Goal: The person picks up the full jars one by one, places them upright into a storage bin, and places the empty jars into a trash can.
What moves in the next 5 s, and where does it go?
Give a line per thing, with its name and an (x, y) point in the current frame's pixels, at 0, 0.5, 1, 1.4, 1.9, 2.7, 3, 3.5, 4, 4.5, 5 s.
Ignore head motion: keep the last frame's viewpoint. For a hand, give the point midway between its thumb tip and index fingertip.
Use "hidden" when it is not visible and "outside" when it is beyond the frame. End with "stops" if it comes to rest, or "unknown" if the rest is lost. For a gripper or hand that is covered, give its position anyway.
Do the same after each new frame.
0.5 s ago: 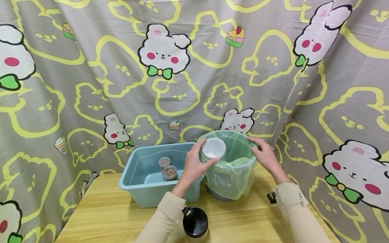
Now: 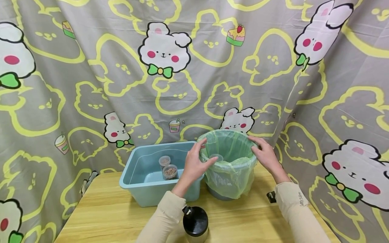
clear jar with black lid: (196, 224) (196, 224) (196, 224) (196, 224) (196, 224) (196, 224) (195, 222) (194, 212) (187, 189) (188, 170) (191, 151)
left hand: (212, 148) (212, 148) (207, 158) (201, 183) (194, 210) (198, 221) (198, 219) (196, 208) (187, 187) (185, 169) (187, 150)

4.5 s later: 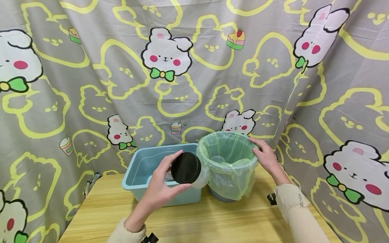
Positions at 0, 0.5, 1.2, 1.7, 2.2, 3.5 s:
clear jar with black lid: (190, 170) (193, 151) (208, 144) (215, 148) (217, 150) (231, 162)
left hand: (187, 169) (188, 151) (204, 142) (213, 147) (217, 149) (218, 151)

